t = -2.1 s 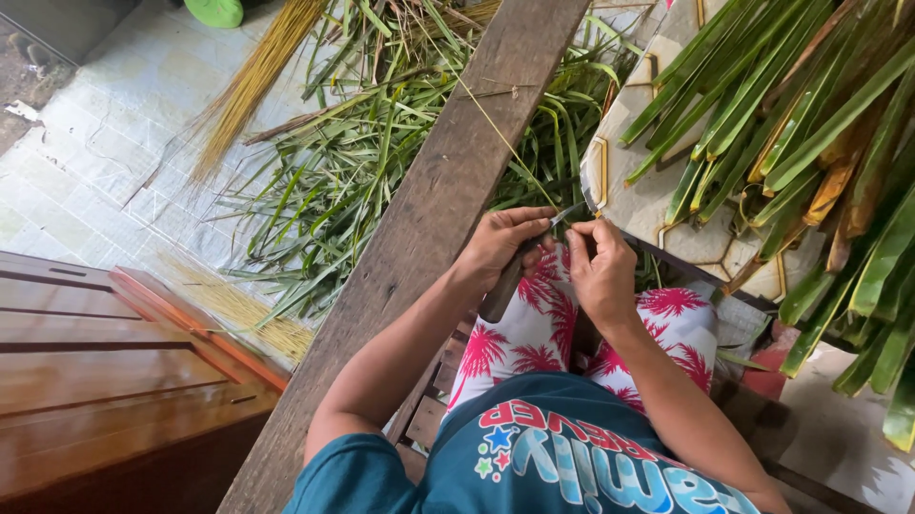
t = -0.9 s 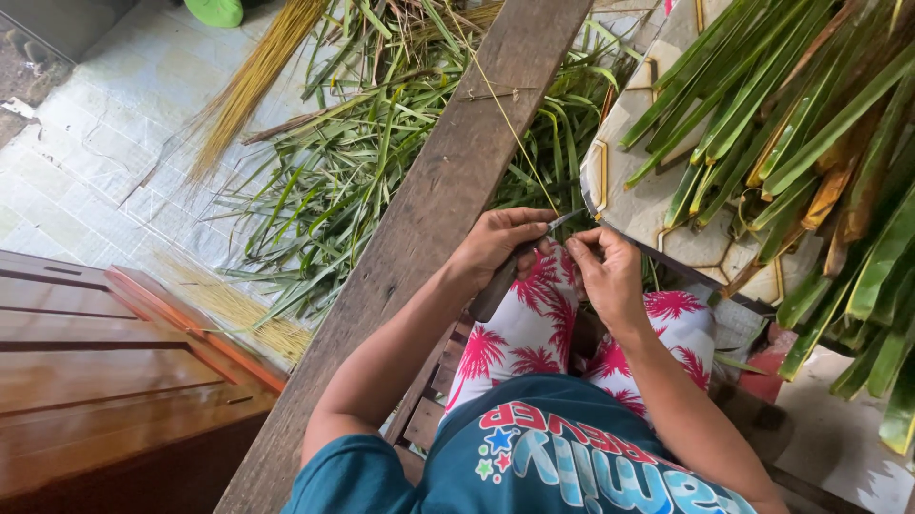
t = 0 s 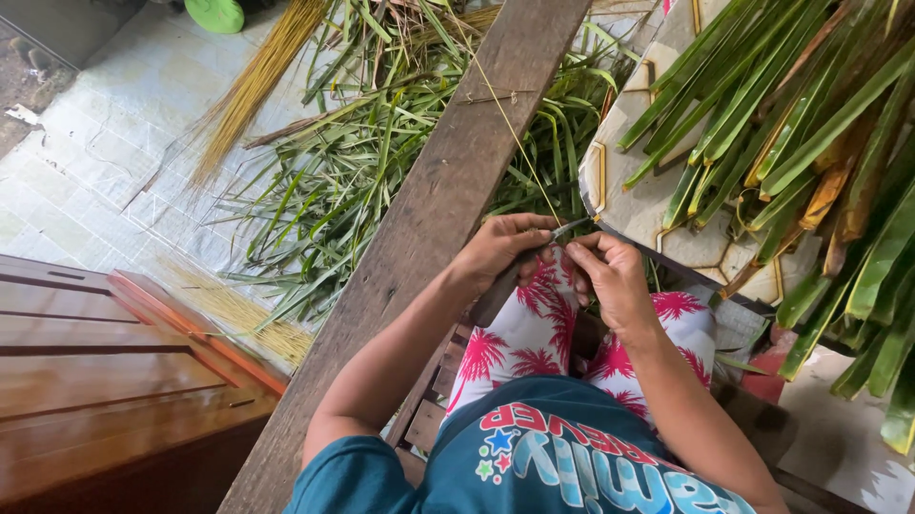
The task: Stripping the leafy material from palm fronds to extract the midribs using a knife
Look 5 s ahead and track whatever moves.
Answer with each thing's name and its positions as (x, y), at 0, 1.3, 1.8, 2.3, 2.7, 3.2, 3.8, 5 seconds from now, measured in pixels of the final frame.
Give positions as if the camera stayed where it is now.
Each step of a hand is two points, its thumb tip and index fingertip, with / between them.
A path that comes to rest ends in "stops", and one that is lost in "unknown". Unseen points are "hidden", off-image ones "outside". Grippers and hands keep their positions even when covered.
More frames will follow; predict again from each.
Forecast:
knife with wooden handle: (523, 263) (497, 235) (514, 250) (527, 269) (508, 245) (478, 219) (531, 262) (531, 265)
thin palm midrib: (508, 121) (493, 126) (516, 114) (501, 129) (487, 130) (485, 154) (509, 126) (516, 125)
left hand: (547, 234)/(558, 221) (512, 203)/(521, 192) (534, 215)/(543, 198) (552, 231)/(561, 220) (530, 210)/(536, 198) (481, 181)/(485, 170) (559, 234)/(568, 221) (559, 237)/(568, 225)
right hand: (572, 248)/(569, 250) (561, 259)/(561, 262) (579, 236)/(579, 238) (574, 230)/(576, 229) (570, 244)/(572, 245) (590, 274)/(593, 275) (581, 242)/(580, 242) (582, 247)/(580, 254)

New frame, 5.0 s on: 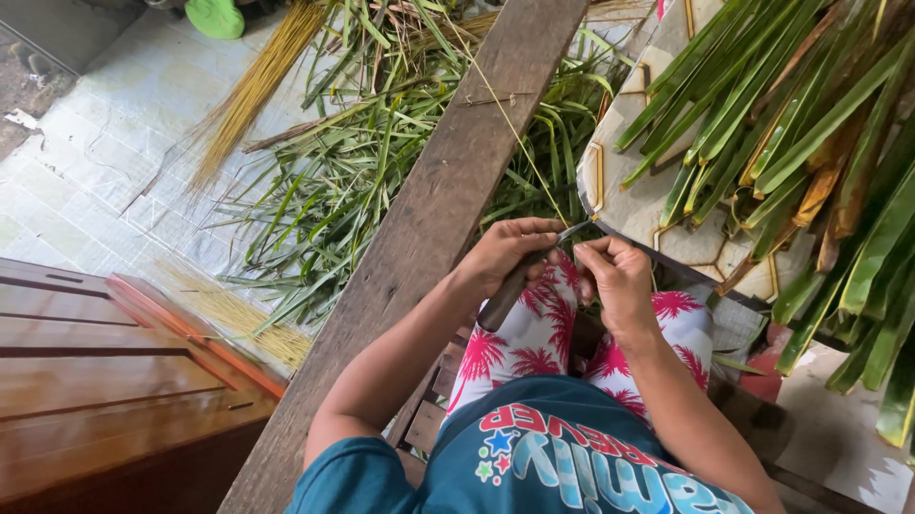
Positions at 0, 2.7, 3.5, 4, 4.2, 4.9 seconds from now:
knife with wooden handle: (528, 266) hidden (523, 225) (519, 219) (502, 205) (508, 212)
thin palm midrib: (512, 128) hidden (788, 121) (745, 209) (719, 216) (661, 307)
left hand: (555, 238)/(563, 226) (406, 89)/(401, 92) (547, 190)/(547, 204) (544, 192)/(543, 198) (526, 175)/(523, 183) (522, 175)/(539, 167)
right hand: (577, 248)/(575, 254) outside (572, 202)/(584, 200) (542, 193)/(547, 191) (528, 218)/(529, 215) (586, 216)/(589, 208)

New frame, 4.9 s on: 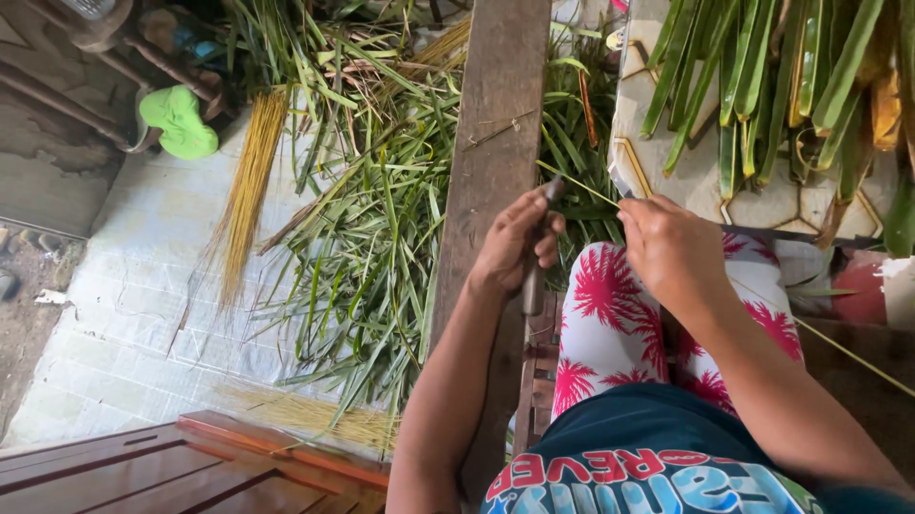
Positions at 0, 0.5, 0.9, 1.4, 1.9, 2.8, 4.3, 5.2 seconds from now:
knife with wooden handle: (539, 240) (526, 238) (530, 246) (534, 237) (529, 243) (550, 271) (323, 475) (575, 179)
thin palm midrib: (736, 286) (719, 290) (715, 295) (727, 313) (761, 303) (810, 129) hidden hidden
left hand: (540, 201)/(553, 186) (532, 197)/(538, 181) (541, 204)/(551, 182) (539, 200)/(548, 186) (556, 213)/(551, 187) (569, 276)/(558, 270) (299, 459)/(291, 465) (593, 147)/(597, 157)
right hand: (621, 218)/(619, 209) (614, 232)/(608, 223) (623, 230)/(619, 226) (622, 247)/(615, 247) (676, 250)/(675, 260) (622, 242)/(617, 242) (562, 271)/(557, 267) (643, 316)/(612, 290)

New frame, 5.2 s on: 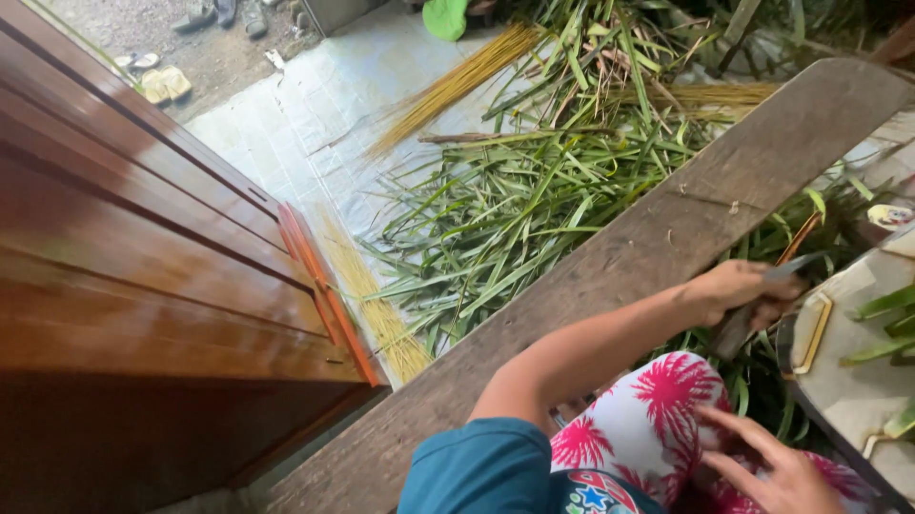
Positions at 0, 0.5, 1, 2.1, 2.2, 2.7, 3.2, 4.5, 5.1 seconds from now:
knife with wooden handle: (758, 297) (774, 297) (718, 296) (777, 276) (779, 277) (767, 277) (770, 274) stops
left hand: (806, 286)/(800, 297) (801, 277)/(802, 294) (741, 272)/(748, 278) (803, 255)/(814, 267) (805, 256)/(813, 268) (797, 253)/(805, 266) (805, 252)/(808, 265) stops

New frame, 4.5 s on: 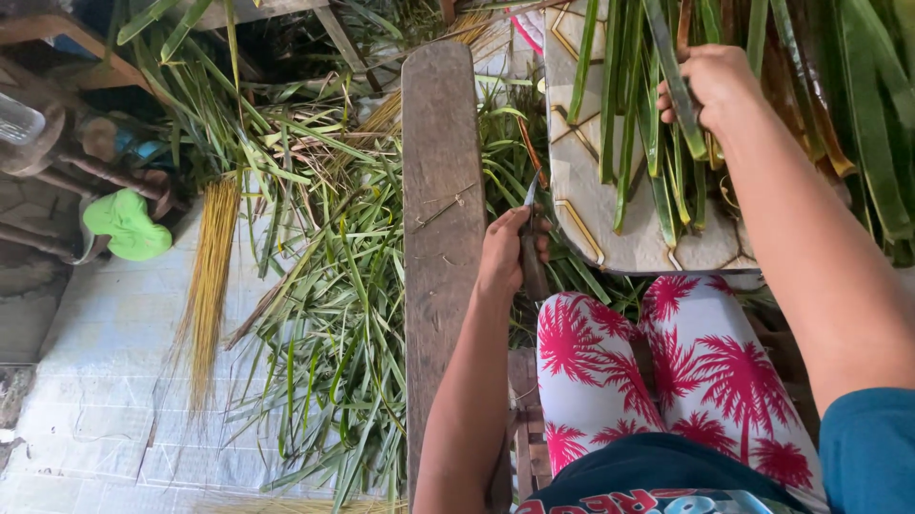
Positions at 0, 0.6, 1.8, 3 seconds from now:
narrow green palm leaflet: (669, 64) (718, 75) (460, 155) (395, 110)
left hand: (527, 206)/(539, 211) (527, 206)/(540, 211) (525, 201)/(528, 179) (529, 203)/(538, 195)
right hand: (682, 67)/(672, 61) (695, 54)/(692, 53) (596, 191)/(594, 194) (555, 161)/(564, 162)

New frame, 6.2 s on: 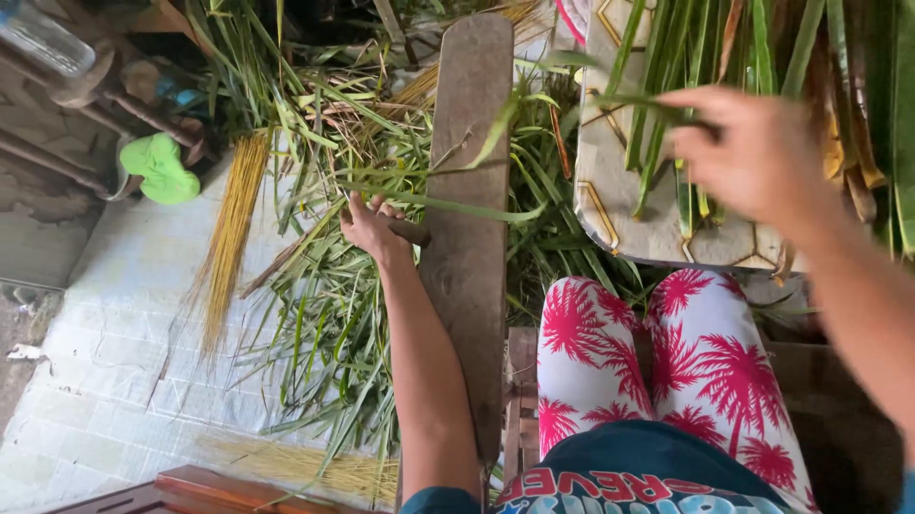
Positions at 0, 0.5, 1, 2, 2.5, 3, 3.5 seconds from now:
knife with wooden handle: (393, 224) (401, 228) (406, 236) (436, 226) (441, 221) (418, 220) (493, 213)
narrow green palm leaflet: (522, 93) (477, 88) (487, 47) (447, 187) (468, 171) (575, 72) (526, 215)
left hand: (355, 195)/(350, 203) (380, 216)/(382, 220) (395, 218)/(401, 220) (437, 176)/(453, 184) (431, 171)/(447, 167) (370, 177)/(415, 164) (500, 173)/(511, 178)
right hand: (690, 133)/(673, 101) (533, 115)/(529, 107) (542, 68)/(540, 63) (448, 187)/(449, 186) (496, 117)/(492, 128) (587, 85)/(583, 100) (537, 219)/(532, 224)

